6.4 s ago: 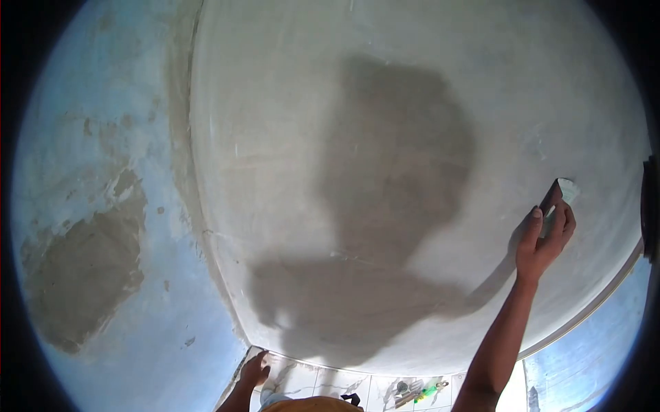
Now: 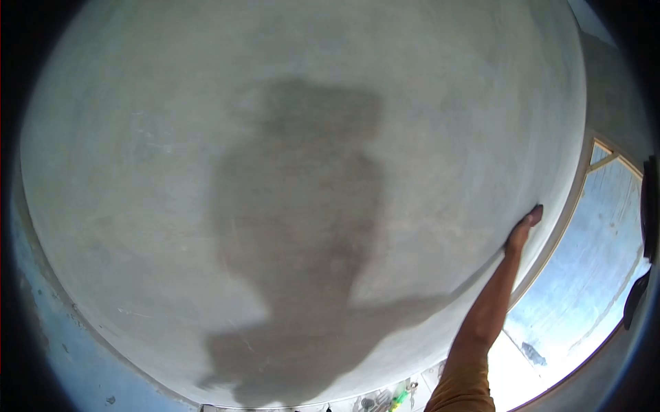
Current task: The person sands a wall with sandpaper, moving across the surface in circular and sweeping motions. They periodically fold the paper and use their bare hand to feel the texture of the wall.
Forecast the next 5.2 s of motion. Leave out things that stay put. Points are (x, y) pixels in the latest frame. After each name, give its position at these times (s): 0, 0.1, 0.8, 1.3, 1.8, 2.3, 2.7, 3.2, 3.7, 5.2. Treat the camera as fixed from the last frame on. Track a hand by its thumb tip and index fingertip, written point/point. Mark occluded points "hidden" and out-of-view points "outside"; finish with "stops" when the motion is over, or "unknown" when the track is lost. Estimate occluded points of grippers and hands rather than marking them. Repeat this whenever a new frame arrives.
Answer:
folded maroon and white sandpaper: hidden (517, 223) (418, 290) (418, 280) (315, 294) (148, 368) (175, 402) (99, 313) (126, 304) (87, 315)

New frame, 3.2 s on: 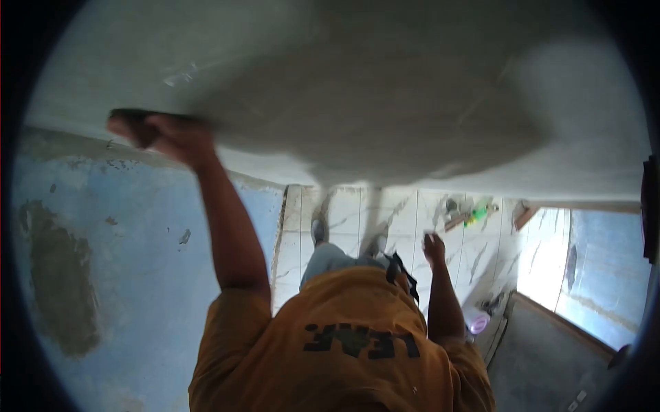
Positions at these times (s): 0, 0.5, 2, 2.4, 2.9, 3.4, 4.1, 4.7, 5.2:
folded maroon and white sandpaper: (137, 126) (179, 54) (125, 144) (107, 145) (136, 141) (131, 141) (166, 140) (277, 100) (312, 67)
left hand: (180, 108)/(140, 112) (274, 49)/(193, 16) (142, 131)/(119, 136) (108, 132)/(102, 137) (146, 134)/(134, 137) (139, 135)/(130, 138) (187, 137)/(165, 133) (308, 116)/(291, 83) (336, 91)/(333, 44)
right hand: (424, 237)/(424, 236) (449, 270)/(448, 270) (426, 251)/(427, 249) (422, 244)/(423, 243) (413, 231)/(414, 226) (419, 247)/(421, 242) (419, 249)/(420, 245) (419, 266)/(418, 264) (418, 272)/(416, 270)

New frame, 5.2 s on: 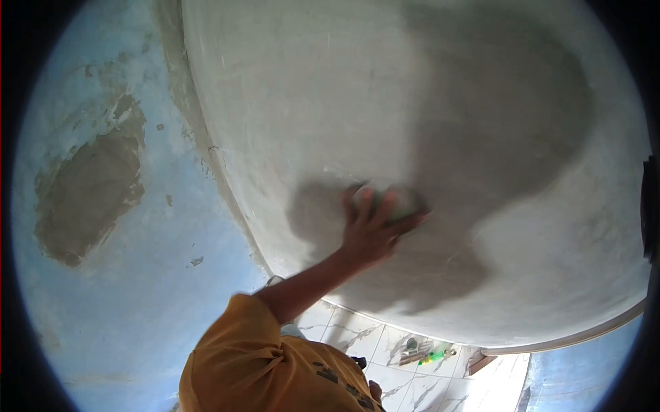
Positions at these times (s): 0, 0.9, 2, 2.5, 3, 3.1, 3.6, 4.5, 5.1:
folded maroon and white sandpaper: (386, 206) (348, 194) (387, 316) (406, 225) (369, 25) (398, 121) (400, 52) (433, 127) (409, 212)
left hand: (390, 224)/(403, 200) (372, 205)/(365, 173) (380, 307)/(382, 308) (295, 273)/(300, 262) (278, 285)/(279, 280) (278, 287)/(282, 281) (273, 287)/(272, 281) (255, 293)/(255, 283) (257, 291)/(257, 281)
right hand: (370, 383)/(369, 382) (380, 385)/(379, 384) (380, 333)/(383, 312) (382, 227)/(417, 219) (349, 60)/(377, 14) (348, 136)/(393, 118) (273, 30)/outside (424, 164)/(418, 136) (443, 215)/(430, 242)

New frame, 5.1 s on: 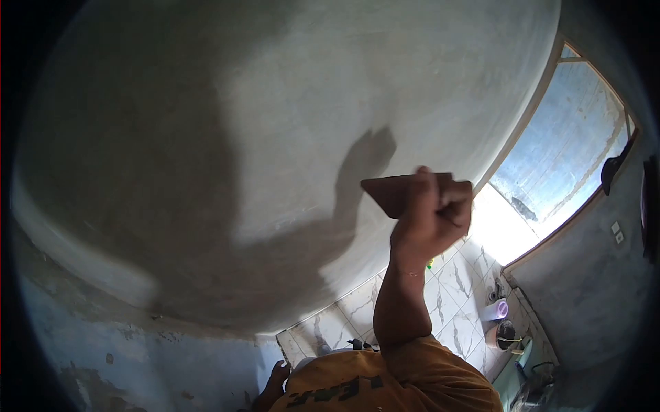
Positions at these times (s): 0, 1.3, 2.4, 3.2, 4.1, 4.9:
folded maroon and white sandpaper: (402, 194) (333, 181) (327, 184) (441, 128) (460, 99) (468, 90)
right hand: (430, 174)/(437, 198) (310, 187)/(317, 174) (306, 184)/(310, 171) (433, 121)/(418, 129) (452, 97)/(441, 98) (457, 98)/(465, 83)

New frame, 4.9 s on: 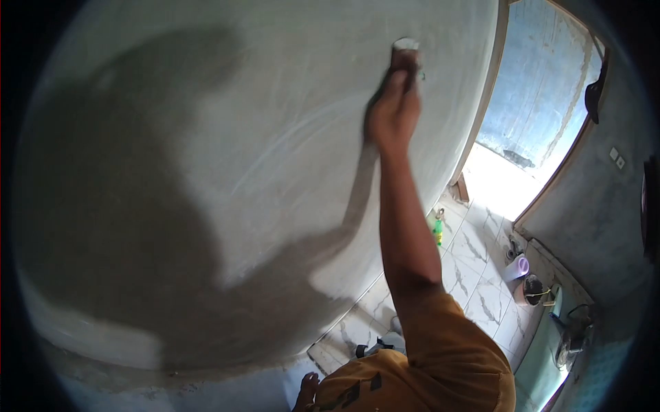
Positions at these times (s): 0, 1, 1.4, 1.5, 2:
folded maroon and white sandpaper: (406, 62) (411, 52) (432, 68) (370, 70) (414, 122)
left hand: (318, 373)/(313, 370) (322, 366)/(317, 362) (324, 373)/(322, 366) (333, 357)/(329, 352) (333, 313)/(316, 282)
right hand: (395, 76)/(401, 55) (379, 59)/(391, 38) (426, 64)/(433, 54) (351, 87)/(362, 56) (400, 127)/(413, 113)

